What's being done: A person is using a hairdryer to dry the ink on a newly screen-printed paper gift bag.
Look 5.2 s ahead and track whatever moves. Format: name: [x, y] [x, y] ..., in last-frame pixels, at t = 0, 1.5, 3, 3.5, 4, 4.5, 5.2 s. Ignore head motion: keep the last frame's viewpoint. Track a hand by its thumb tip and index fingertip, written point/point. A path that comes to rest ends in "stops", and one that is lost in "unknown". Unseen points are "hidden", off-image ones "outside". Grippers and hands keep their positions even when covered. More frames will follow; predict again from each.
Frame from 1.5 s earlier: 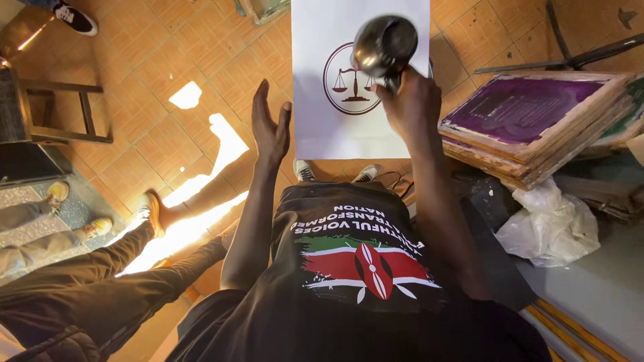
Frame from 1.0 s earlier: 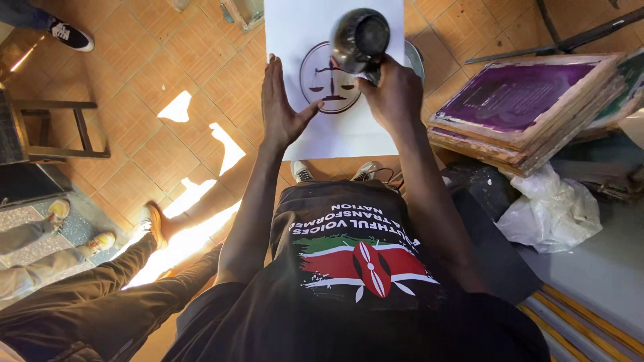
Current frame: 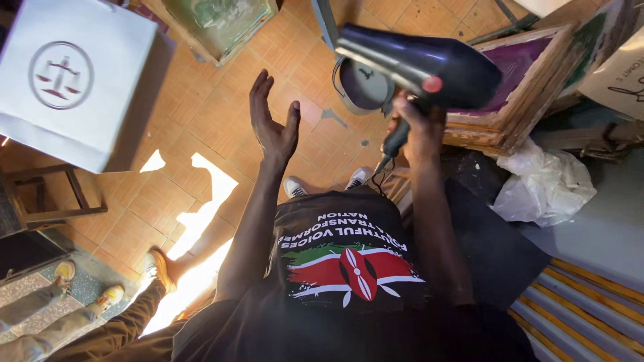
black hairdryer: [428, 72] [326, 102] [338, 105] [333, 70] [284, 68] [300, 105] [347, 61]
left hand: [296, 101]/[272, 78] [271, 144]/[256, 132] [321, 151]/[322, 141] [340, 108]/[349, 97] [300, 107]/[306, 92] [328, 144]/[325, 119] [361, 106]/[361, 85]
right hand: [398, 96]/[404, 95] [328, 130]/[345, 137] [341, 132]/[353, 136] [343, 110]/[349, 101] [302, 102]/[303, 91] [306, 154]/[331, 127] [353, 98]/[357, 91]

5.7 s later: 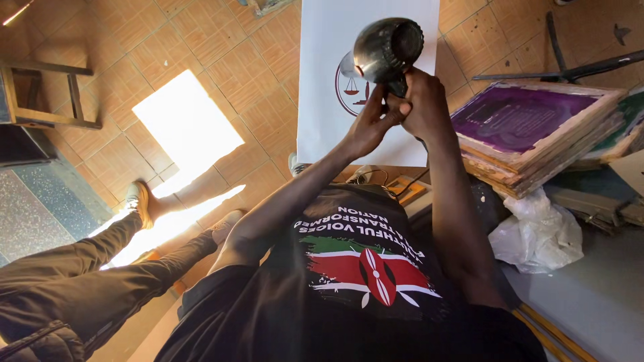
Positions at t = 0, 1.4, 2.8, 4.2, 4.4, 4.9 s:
black hairdryer: [387, 52] [388, 75] [419, 56] [352, 37] [387, 38] [358, 95]
left hand: [406, 107]/[405, 84] [407, 122]/[408, 101] [432, 104]/[423, 83] [371, 87]/[371, 73] [399, 92]/[399, 75] [380, 142]/[379, 127]
right hand: [393, 94]/[402, 91] [382, 107]/[401, 113] [411, 96]/[416, 92] [357, 79]/[363, 69] [384, 80]/[393, 70] [359, 147]/[374, 128]

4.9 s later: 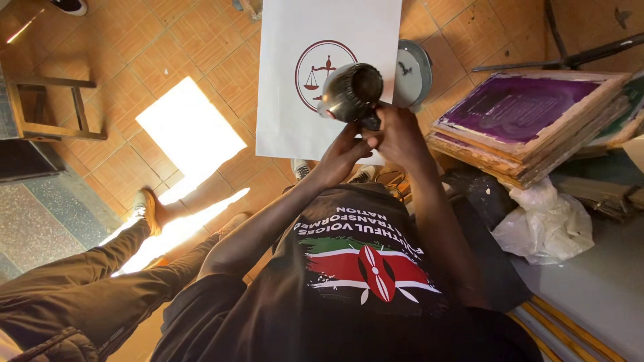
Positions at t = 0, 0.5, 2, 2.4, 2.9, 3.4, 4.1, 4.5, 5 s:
black hairdryer: [352, 94] [317, 63] [394, 51] [385, 92] [342, 63] [408, 62] [375, 92] [392, 64] [395, 80]
left hand: [376, 139]/[375, 124] [341, 100]/[340, 82] [404, 102]/[404, 93] [397, 146]/[400, 131] [366, 114]/[361, 98] [410, 118]/[411, 106] [392, 160]/[390, 130] [403, 139]/[387, 94] [399, 136]/[392, 106]
right hand: [355, 144]/[371, 125] [320, 108]/[336, 92] [385, 89]/[395, 80] [369, 131]/[393, 129] [347, 123]/[352, 90] [396, 103]/[411, 93] [379, 126]/[387, 122] [381, 100]/[393, 99] [382, 119]/[397, 114]

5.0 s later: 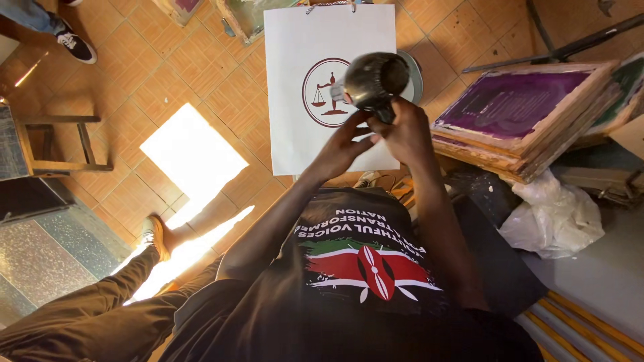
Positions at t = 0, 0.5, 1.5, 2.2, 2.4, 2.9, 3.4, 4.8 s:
black hairdryer: [374, 82] [377, 74] [393, 87] [375, 63] [373, 83] [334, 77] [435, 79] [423, 48]
left hand: [383, 135]/[375, 107] [362, 121]/[347, 82] [372, 150]/[358, 99] [362, 119]/[344, 76] [352, 135]/[339, 97] [327, 131]/[300, 89] [410, 141]/[408, 88] [406, 112]/[390, 67]
right hand: [367, 121]/[381, 115] [373, 111]/[382, 107] [389, 127]/[390, 116] [377, 102]/[384, 93] [371, 121]/[373, 121] [326, 115]/[325, 106] [397, 105]/[406, 100] [404, 83]/[413, 76]

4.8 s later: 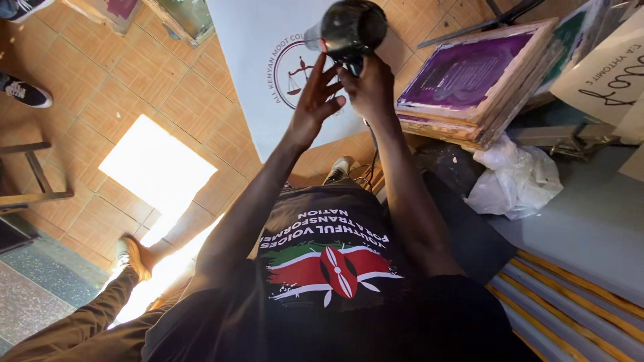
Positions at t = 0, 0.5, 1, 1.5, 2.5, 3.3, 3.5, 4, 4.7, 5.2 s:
black hairdryer: [351, 31] [277, 37] [294, 77] [355, 71] [283, 58] [339, 33] [308, 31] [312, 70] [311, 78] [297, 68]
left hand: [343, 99]/[322, 54] [296, 106]/[258, 64] [316, 146]/[295, 105] [362, 137]/[355, 95] [297, 131]/[290, 90] [345, 112]/[333, 66] [329, 113]/[312, 68] [328, 155]/[319, 103] [326, 165]/[325, 116] [324, 151]/[323, 110]
right hand: [340, 69]/[349, 60] [282, 72]/[290, 69] [299, 114]/[311, 111] [347, 107]/[360, 103] [293, 100]/[294, 84] [338, 73]/[342, 67] [311, 68]/[316, 64] [317, 106]/[333, 102] [316, 113]/[332, 107] [307, 102]/[316, 92]

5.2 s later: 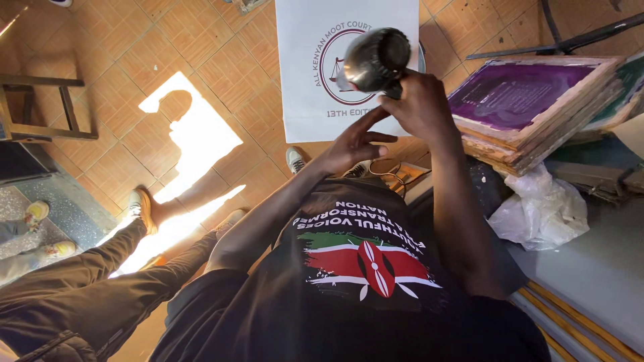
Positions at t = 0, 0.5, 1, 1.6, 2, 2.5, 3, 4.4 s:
black hairdryer: [376, 60] [408, 36] [369, 55] [393, 67] [358, 37] [376, 54] [443, 83] [472, 90]
left hand: [386, 150]/[391, 108] [403, 129]/[407, 86] [380, 140]/[380, 94] [396, 145]/[394, 93] [372, 111]/[359, 68] [372, 121]/[361, 82] [420, 92]/[423, 100] [435, 91]/[461, 105]
right hand: [378, 97]/[388, 88] [399, 75]/[411, 72] [369, 90]/[385, 86] [389, 102]/[405, 104] [361, 73]/[371, 66] [363, 87]/[368, 80] [404, 112]/[410, 105] [454, 123]/[459, 126]

